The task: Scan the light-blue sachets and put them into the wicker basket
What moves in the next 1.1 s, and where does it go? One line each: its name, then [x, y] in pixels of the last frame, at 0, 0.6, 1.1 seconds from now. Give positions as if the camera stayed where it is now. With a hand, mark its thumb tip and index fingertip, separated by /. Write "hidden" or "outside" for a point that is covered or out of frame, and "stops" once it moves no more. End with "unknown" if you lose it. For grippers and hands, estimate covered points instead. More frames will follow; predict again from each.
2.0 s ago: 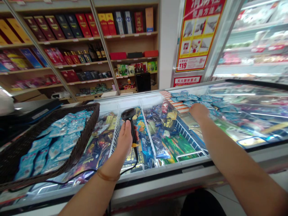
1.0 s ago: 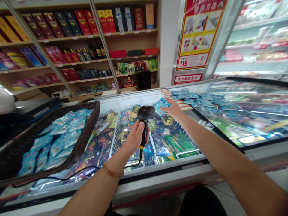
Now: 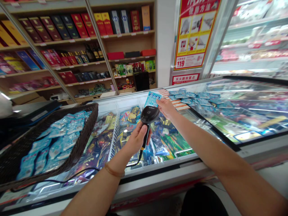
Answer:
black handheld barcode scanner: [149, 119] [146, 118] [69, 110]
light-blue sachet: [153, 100] [152, 101] [107, 103]
left hand: [149, 125]/[150, 129] [146, 122]/[147, 127] [65, 105]/[81, 113]
right hand: [152, 98]/[159, 104] [152, 100]/[156, 105] [108, 101]/[109, 100]

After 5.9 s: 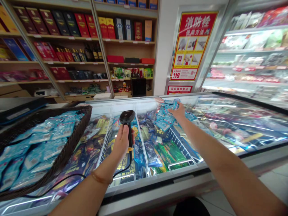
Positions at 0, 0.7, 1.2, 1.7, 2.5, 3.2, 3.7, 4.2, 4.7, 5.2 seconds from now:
black handheld barcode scanner: [128, 122] [127, 122] [127, 122] [128, 122] [136, 124] [136, 125] [77, 110] [27, 125] [99, 116] [120, 121]
light-blue sachet: hidden hidden [153, 123] [144, 111] [142, 106] [142, 108] [115, 110] [74, 122] hidden hidden
left hand: [128, 124]/[131, 130] [129, 124]/[131, 129] [128, 123]/[130, 128] [129, 124]/[132, 129] [136, 128]/[137, 132] [136, 128]/[137, 134] [72, 105]/[84, 115] [15, 121]/[36, 125] [95, 111]/[104, 119] [119, 118]/[123, 124]

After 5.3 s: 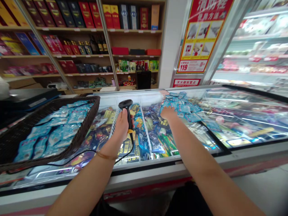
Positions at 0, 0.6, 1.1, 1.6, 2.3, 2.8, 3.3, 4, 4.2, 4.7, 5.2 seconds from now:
black handheld barcode scanner: [127, 109] [128, 110] [133, 110] [145, 113] [148, 114] [126, 111] [22, 109] [67, 108] [110, 104] [125, 111] [129, 112]
light-blue sachet: [163, 110] [155, 116] [155, 103] [156, 97] [156, 96] [150, 104] [85, 102] hidden hidden hidden hidden
left hand: [126, 106]/[130, 112] [127, 106]/[130, 114] [133, 108]/[137, 114] [143, 116]/[146, 121] [146, 117]/[149, 122] [124, 105]/[130, 115] [7, 104]/[33, 110] [58, 104]/[74, 110] [106, 101]/[116, 107] [123, 107]/[128, 114] [127, 109]/[133, 117]
right hand: [163, 112]/[165, 109] [157, 119]/[157, 112] [156, 103]/[157, 103] [156, 95]/[157, 98] [156, 94]/[157, 96] [151, 102]/[153, 102] [86, 100]/[90, 99] [112, 103]/[110, 101] [145, 106]/[141, 104] [151, 115]/[152, 114] [150, 114]/[157, 110]

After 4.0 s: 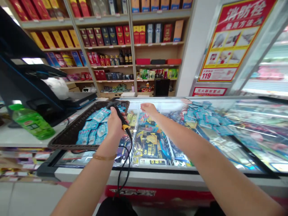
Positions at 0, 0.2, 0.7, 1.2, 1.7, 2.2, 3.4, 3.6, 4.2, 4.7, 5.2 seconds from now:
black handheld barcode scanner: [117, 109] [146, 109] [156, 115] [159, 117] [168, 119] [180, 121] [182, 123] [176, 120] [108, 111] [113, 112] [152, 112]
light-blue sachet: hidden hidden hidden [176, 119] [181, 113] [183, 108] [184, 106] [169, 106] [125, 104] hidden hidden
left hand: [112, 105]/[121, 111] [143, 106]/[150, 112] [156, 112]/[157, 118] [159, 114]/[162, 122] [168, 117]/[170, 124] [179, 123]/[178, 132] [182, 126]/[180, 134] [177, 121]/[175, 129] [103, 109]/[113, 112] [109, 109]/[118, 115] [150, 108]/[155, 115]
right hand: [141, 107]/[140, 105] [170, 112]/[166, 110] [174, 122]/[175, 121] [174, 121]/[180, 117] [177, 113]/[182, 114] [183, 107]/[186, 114] [188, 104]/[185, 109] unknown

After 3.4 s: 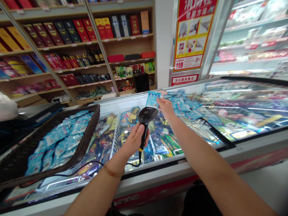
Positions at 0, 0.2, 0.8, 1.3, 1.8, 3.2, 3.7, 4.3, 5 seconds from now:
black handheld barcode scanner: [147, 119] [140, 117] [55, 126] [63, 126] [117, 113] [127, 117] [134, 119] [135, 118] [145, 119]
light-blue sachet: [153, 100] [138, 102] [89, 111] hidden hidden hidden hidden hidden hidden
light-blue sachet: hidden hidden hidden hidden hidden [149, 115] [148, 112] [152, 109] [151, 100]
left hand: [145, 123]/[148, 130] [139, 119]/[143, 126] [46, 125]/[62, 126] [55, 123]/[71, 127] [113, 109]/[122, 116] [124, 115]/[131, 121] [130, 116]/[138, 124] [132, 117]/[139, 122] [144, 124]/[147, 129]

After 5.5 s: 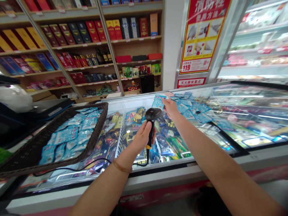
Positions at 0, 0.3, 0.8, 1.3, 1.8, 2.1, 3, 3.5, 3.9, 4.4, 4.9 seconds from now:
black handheld barcode scanner: [153, 118] [118, 110] [61, 123] [95, 118] [131, 116] [132, 118] [143, 119] [153, 119] [154, 120] [147, 117] [71, 120]
light-blue sachet: [159, 102] [140, 106] [81, 109] hidden hidden hidden hidden hidden hidden hidden hidden
light-blue sachet: hidden hidden hidden hidden [173, 109] [173, 109] [165, 109] [162, 104] [160, 103] [134, 105] [107, 107]
left hand: [153, 121]/[153, 129] [115, 107]/[124, 115] [55, 122]/[70, 124] [92, 116]/[101, 118] [129, 114]/[134, 119] [131, 116]/[135, 121] [142, 119]/[147, 125] [153, 123]/[153, 129] [155, 124]/[154, 129] [147, 120]/[148, 126] [64, 116]/[84, 121]
right hand: [160, 98]/[160, 102] [141, 102]/[143, 104] [90, 105]/[90, 104] [122, 106]/[121, 105] [176, 110]/[173, 105] [178, 114]/[175, 107] [167, 101]/[169, 106] [162, 98]/[162, 99] [161, 98]/[161, 99] unknown

